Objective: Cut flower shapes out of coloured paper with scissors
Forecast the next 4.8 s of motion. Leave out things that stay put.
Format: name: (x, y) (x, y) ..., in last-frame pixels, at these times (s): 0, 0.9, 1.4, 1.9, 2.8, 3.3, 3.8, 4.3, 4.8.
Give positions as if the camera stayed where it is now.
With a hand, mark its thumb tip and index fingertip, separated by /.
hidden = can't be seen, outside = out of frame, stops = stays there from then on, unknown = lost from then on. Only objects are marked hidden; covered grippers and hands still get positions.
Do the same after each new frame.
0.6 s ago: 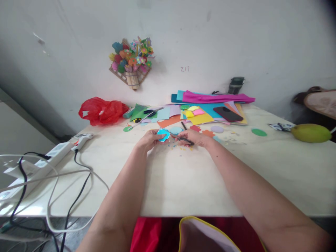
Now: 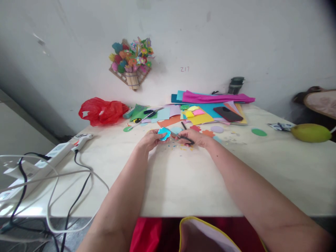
right hand: (177, 144)/(176, 143) (175, 140)/(176, 140) (173, 139)/(177, 140) (172, 138)/(176, 139) (172, 136)/(175, 138) (171, 136)/(175, 138) (169, 137)/(173, 138) stops

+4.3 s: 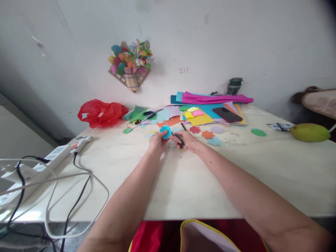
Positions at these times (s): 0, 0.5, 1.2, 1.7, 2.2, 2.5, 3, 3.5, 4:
bright blue paper flower: (166, 132) (166, 131) (166, 132) (164, 133) (164, 134) (169, 137) (172, 142) (171, 134) (170, 133)
black-handled scissors: (174, 136) (174, 136) (174, 136) (174, 137) (178, 133) (183, 126) (178, 130) (181, 127) (181, 127)
left hand: (167, 131)/(165, 131) (167, 131)/(165, 131) (167, 131)/(164, 131) (166, 132)/(164, 131) (165, 133)/(164, 131) (171, 137)/(169, 136) (175, 142)/(173, 140) (174, 136)/(173, 135) (172, 134)/(170, 134)
right hand: (169, 137)/(173, 139) (168, 136)/(172, 139) (167, 138)/(172, 139) (167, 141)/(172, 140) (170, 137)/(175, 136) (176, 134)/(179, 129) (175, 138)/(175, 131) (175, 132)/(178, 128) (174, 132)/(178, 128)

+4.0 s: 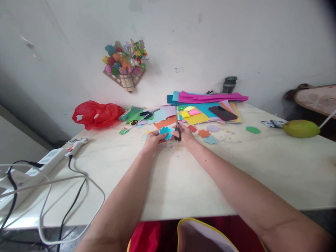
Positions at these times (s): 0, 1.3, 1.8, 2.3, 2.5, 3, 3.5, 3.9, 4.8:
black-handled scissors: (177, 127) (174, 135) stops
left hand: (168, 134)/(167, 134) (162, 131)/(160, 130) stops
right hand: (170, 132)/(174, 128) (169, 141)/(173, 141) (169, 141)/(173, 140) (169, 141)/(173, 140) (169, 142)/(173, 140) (170, 143)/(172, 140) (171, 143)/(172, 141) (173, 141)/(172, 140) (171, 144)/(172, 140)

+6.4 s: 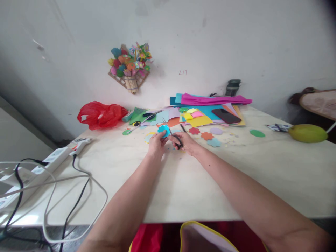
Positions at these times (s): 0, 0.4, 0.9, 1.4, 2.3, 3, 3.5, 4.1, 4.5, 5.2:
bright blue paper flower: (164, 131) (165, 131) (165, 130) (164, 131) (166, 133) (173, 140) (171, 137) (168, 135) stops
black-handled scissors: (173, 136) (173, 135) (173, 135) (175, 134) (179, 133) (179, 130) (179, 129) (180, 132) (182, 135) (182, 138)
left hand: (166, 131)/(163, 133) (166, 131)/(163, 133) (167, 131)/(163, 133) (166, 131)/(162, 132) (167, 133)/(165, 133) (175, 141)/(173, 141) (173, 137)/(171, 138) (169, 134)/(165, 137) stops
right hand: (167, 138)/(171, 140) (166, 138)/(171, 140) (166, 138)/(170, 139) (167, 138)/(172, 138) (172, 139)/(176, 136) (176, 138)/(175, 131) (175, 136)/(176, 130) (176, 136)/(179, 137) (178, 139)/(182, 142) (178, 145)/(180, 144)

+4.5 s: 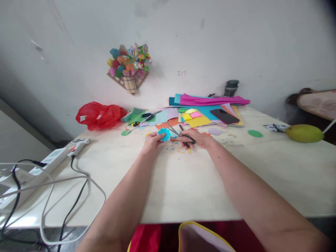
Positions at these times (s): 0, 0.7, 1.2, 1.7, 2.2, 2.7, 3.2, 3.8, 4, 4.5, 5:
black-handled scissors: (181, 135) (180, 139) (180, 138) (180, 139) (181, 140) (179, 138) (177, 136) (173, 136) stops
right hand: (177, 140)/(181, 142) (176, 145)/(179, 145) (176, 145)/(180, 145) (177, 146)/(179, 145) (178, 147)/(178, 145) (176, 146)/(175, 143) (174, 142)/(175, 141) (168, 137)/(171, 140) stops

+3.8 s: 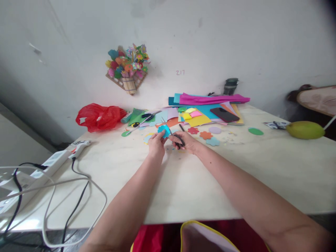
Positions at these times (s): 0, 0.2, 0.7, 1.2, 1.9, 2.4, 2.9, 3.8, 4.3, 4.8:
bright blue paper flower: (164, 131) (165, 131) (164, 131) (164, 131) (164, 130) (165, 130) (164, 130) (166, 133) (173, 141) (170, 137)
black-handled scissors: (174, 136) (173, 135) (172, 136) (172, 135) (172, 135) (171, 135) (171, 135) (183, 127) (179, 128) (179, 129)
left hand: (165, 131)/(161, 135) (165, 131)/(161, 135) (165, 130)/(161, 136) (165, 130)/(162, 135) (166, 131)/(162, 136) (165, 131)/(163, 136) (166, 131)/(163, 137) (167, 131)/(164, 135) (174, 140)/(170, 142) (172, 136)/(170, 137)
right hand: (168, 137)/(172, 140) (168, 137)/(171, 140) (166, 138)/(170, 140) (168, 136)/(171, 140) (167, 138)/(171, 140) (166, 138)/(169, 139) (164, 137)/(168, 139) (174, 130)/(180, 128) (175, 136)/(177, 130) (174, 135)/(176, 129)

